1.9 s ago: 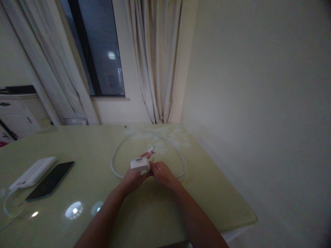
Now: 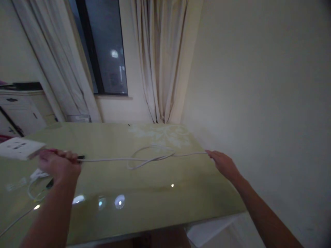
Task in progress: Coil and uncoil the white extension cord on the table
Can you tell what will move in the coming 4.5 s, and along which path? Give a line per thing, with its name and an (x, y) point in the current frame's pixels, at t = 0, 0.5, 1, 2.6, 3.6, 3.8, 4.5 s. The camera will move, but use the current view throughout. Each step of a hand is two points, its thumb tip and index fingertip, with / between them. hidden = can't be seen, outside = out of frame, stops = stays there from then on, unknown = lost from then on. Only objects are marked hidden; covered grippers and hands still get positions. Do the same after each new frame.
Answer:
white extension cord: (147, 160) (173, 175) (158, 132) (146, 152) (145, 148) (145, 150) (142, 150)
right hand: (216, 160)/(206, 154) (299, 155)/(288, 155) (215, 117)/(212, 117) (186, 139)/(180, 140) (156, 153)/(153, 155) (159, 150)/(157, 159) (155, 163)/(153, 160)

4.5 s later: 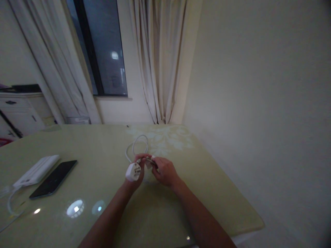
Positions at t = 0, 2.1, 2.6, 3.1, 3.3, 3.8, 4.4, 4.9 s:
white extension cord: (139, 153) (147, 158) (134, 168) (147, 179) (161, 188) (148, 146) (150, 150) (149, 150)
left hand: (143, 157)/(146, 156) (66, 158)/(81, 155) (125, 148)/(130, 156) (125, 147)/(131, 148) (115, 146)/(117, 146) (123, 154)/(125, 152) (149, 159)/(151, 165) (153, 157)/(157, 158)
right hand: (153, 167)/(151, 164) (198, 141)/(197, 149) (168, 147)/(165, 149) (179, 143)/(174, 144) (184, 140)/(181, 139) (177, 127)/(176, 116) (150, 162)/(147, 156) (159, 151)/(154, 156)

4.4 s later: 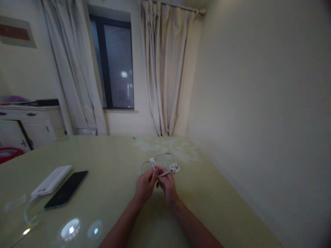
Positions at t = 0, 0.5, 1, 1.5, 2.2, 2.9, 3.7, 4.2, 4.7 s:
white extension cord: (158, 162) (157, 163) (159, 164) (157, 163) (157, 164) (154, 165) (151, 170) (151, 174) (153, 176)
left hand: (157, 171)/(158, 178) (161, 169)/(164, 171) (167, 185)/(165, 167) (161, 179)/(164, 173) (144, 162)/(146, 168) (130, 159)/(133, 167) (114, 157)/(120, 166) (133, 159)/(135, 161) (140, 166)/(141, 172)
right hand: (158, 174)/(155, 168) (167, 164)/(161, 169) (163, 167)/(165, 180) (162, 169)/(161, 173) (164, 174)/(161, 175) (157, 178)/(159, 181) (163, 171)/(162, 176) (167, 169)/(167, 169) (166, 170)/(162, 168)

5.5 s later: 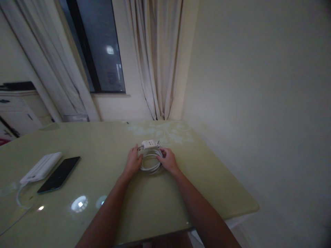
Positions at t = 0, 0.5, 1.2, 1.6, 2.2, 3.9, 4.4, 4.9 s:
white extension cord: (151, 159) (146, 153) (102, 152) (102, 152) (102, 152) (150, 156) stops
black smartphone: (61, 174) (61, 174) (61, 174) (61, 174) (61, 174) (62, 171) (60, 168) (59, 164)
left hand: (142, 154)/(139, 146) (158, 166)/(161, 159) (144, 157)/(146, 148) (151, 168)/(163, 154) (135, 156)/(134, 145) (76, 170)/(59, 178) unknown
right hand: (156, 157)/(158, 150) (163, 148)/(161, 149) (156, 155)/(153, 155) (154, 161)/(150, 159) (154, 157)/(152, 153) (160, 149)/(160, 155) stops

